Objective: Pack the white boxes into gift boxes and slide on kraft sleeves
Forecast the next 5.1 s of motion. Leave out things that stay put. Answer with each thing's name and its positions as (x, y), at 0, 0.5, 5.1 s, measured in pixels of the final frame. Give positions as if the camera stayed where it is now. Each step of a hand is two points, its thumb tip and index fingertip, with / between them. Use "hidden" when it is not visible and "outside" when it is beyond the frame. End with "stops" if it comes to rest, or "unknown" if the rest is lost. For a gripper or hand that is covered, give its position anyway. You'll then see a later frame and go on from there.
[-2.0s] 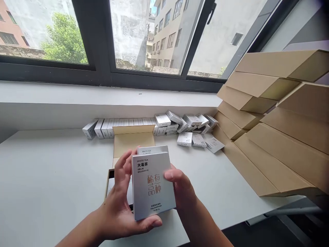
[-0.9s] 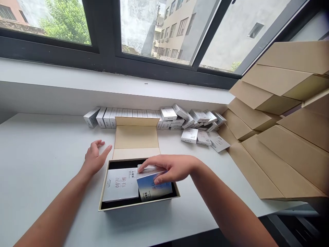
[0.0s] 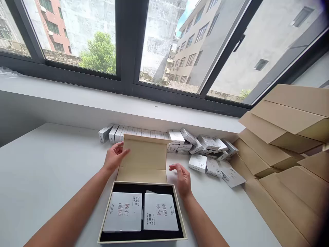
kraft gift box: (142, 204) (42, 151) (42, 151)
pair of white tea boxes: (108, 133) (108, 133) (109, 156)
right hand: (178, 164)/(171, 168) (196, 162)/(181, 166) unknown

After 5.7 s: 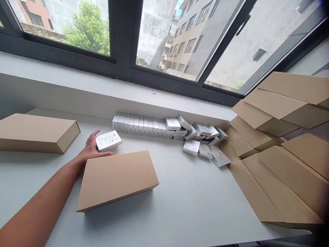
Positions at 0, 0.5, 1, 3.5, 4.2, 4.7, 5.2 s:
kraft gift box: (118, 180) (120, 179) (148, 192) stops
pair of white tea boxes: (108, 141) (107, 141) (107, 141) (137, 181) (134, 171) stops
pair of white tea boxes: hidden hidden hidden hidden (119, 121) (118, 121) (111, 120)
left hand: (110, 152)/(99, 130) (85, 205)/(84, 176) (112, 225)/(125, 197) unknown

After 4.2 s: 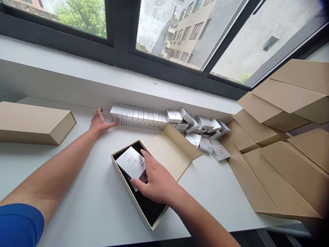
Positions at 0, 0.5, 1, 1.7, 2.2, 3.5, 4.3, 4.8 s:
kraft gift box: (147, 184) (147, 184) (147, 184) (147, 184) (147, 184) (147, 184) (130, 203) (131, 199)
pair of white tea boxes: (132, 165) (131, 165) (131, 165) (131, 165) (131, 165) (132, 168) (112, 202) (112, 202)
pair of white tea boxes: (117, 113) (115, 113) (108, 111) (91, 108) (163, 160) (178, 207) (148, 202) (153, 201)
left hand: (118, 124)/(101, 108) (120, 121)/(109, 105) unknown
right hand: (131, 180)/(141, 151) (196, 187)/(194, 168) (195, 175)/(198, 173) (213, 180)/(208, 184) (171, 175)/(161, 151) (176, 194)/(165, 169) (150, 197)/(134, 187) (179, 168)/(171, 156)

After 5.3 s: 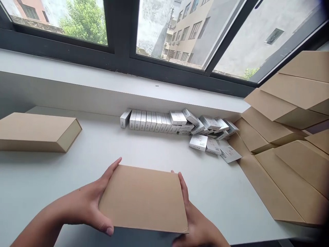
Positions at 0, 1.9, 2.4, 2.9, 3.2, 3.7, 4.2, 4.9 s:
kraft gift box: (145, 199) (45, 115) stops
kraft gift box: hidden hidden hidden (187, 209) (184, 193) (181, 196) (179, 196) (172, 192)
pair of white tea boxes: (127, 119) (122, 118) (110, 124) (125, 136) (125, 136) (125, 136) (125, 136) (132, 141)
left hand: (105, 227)/(114, 162) (124, 123)/(115, 116) (113, 131)/(103, 122) (137, 161)/(142, 150) (147, 186)/(153, 173) (155, 194)/(168, 197) (163, 174)/(172, 154) (129, 154)/(131, 135)

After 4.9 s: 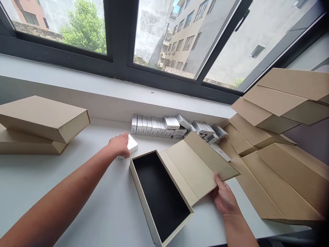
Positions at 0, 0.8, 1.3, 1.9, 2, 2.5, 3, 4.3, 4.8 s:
kraft gift box: (164, 191) (172, 198) (170, 188) (171, 188) (179, 224) stops
pair of white tea boxes: (129, 145) (162, 190) (151, 188) (151, 188) (151, 188) (151, 188) (151, 188) (144, 179) (147, 178)
pair of white tea boxes: (136, 125) (136, 125) (140, 123) (128, 117) (131, 115) (182, 159) (181, 161) (207, 197) (178, 205)
left hand: (125, 157)/(128, 138) (147, 197)/(165, 183) (148, 126)/(138, 115) (128, 118)/(124, 114) (130, 118)/(128, 113) (171, 172)/(184, 175) (176, 183)/(170, 147) (162, 200)/(167, 169) (155, 187)/(150, 160)
right hand: (213, 171)/(210, 170) (207, 157)/(201, 154) (203, 155)/(198, 153) (204, 156)/(201, 155) (215, 157)/(218, 156) (187, 170)/(188, 139) (202, 161)/(183, 142) (213, 193)/(194, 168) (179, 199)/(165, 173)

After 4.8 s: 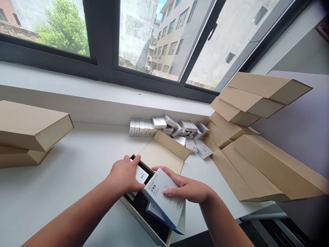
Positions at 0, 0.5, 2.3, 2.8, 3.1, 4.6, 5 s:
kraft gift box: (153, 200) (144, 208) (160, 204) (142, 184) (97, 136) (7, 108) (7, 108)
pair of white tea boxes: (137, 178) (128, 205) hidden hidden hidden hidden hidden
pair of white tea boxes: (166, 199) (155, 214) hidden hidden hidden hidden hidden
pair of white tea boxes: hidden (126, 127) (126, 127) (126, 127) hidden (127, 125) (105, 135)
left hand: (144, 185)/(139, 160) (130, 193)/(121, 180) outside/(133, 171) (88, 242)/(95, 148) outside/(8, 76) (126, 130)/(122, 124) (102, 138)/(97, 133)
right hand: (165, 192)/(153, 171) (173, 222)/(145, 186) (189, 228)/(184, 183) (173, 196)/(174, 155) (139, 157)/(157, 113) (195, 181)/(203, 171) (189, 208)/(194, 173)

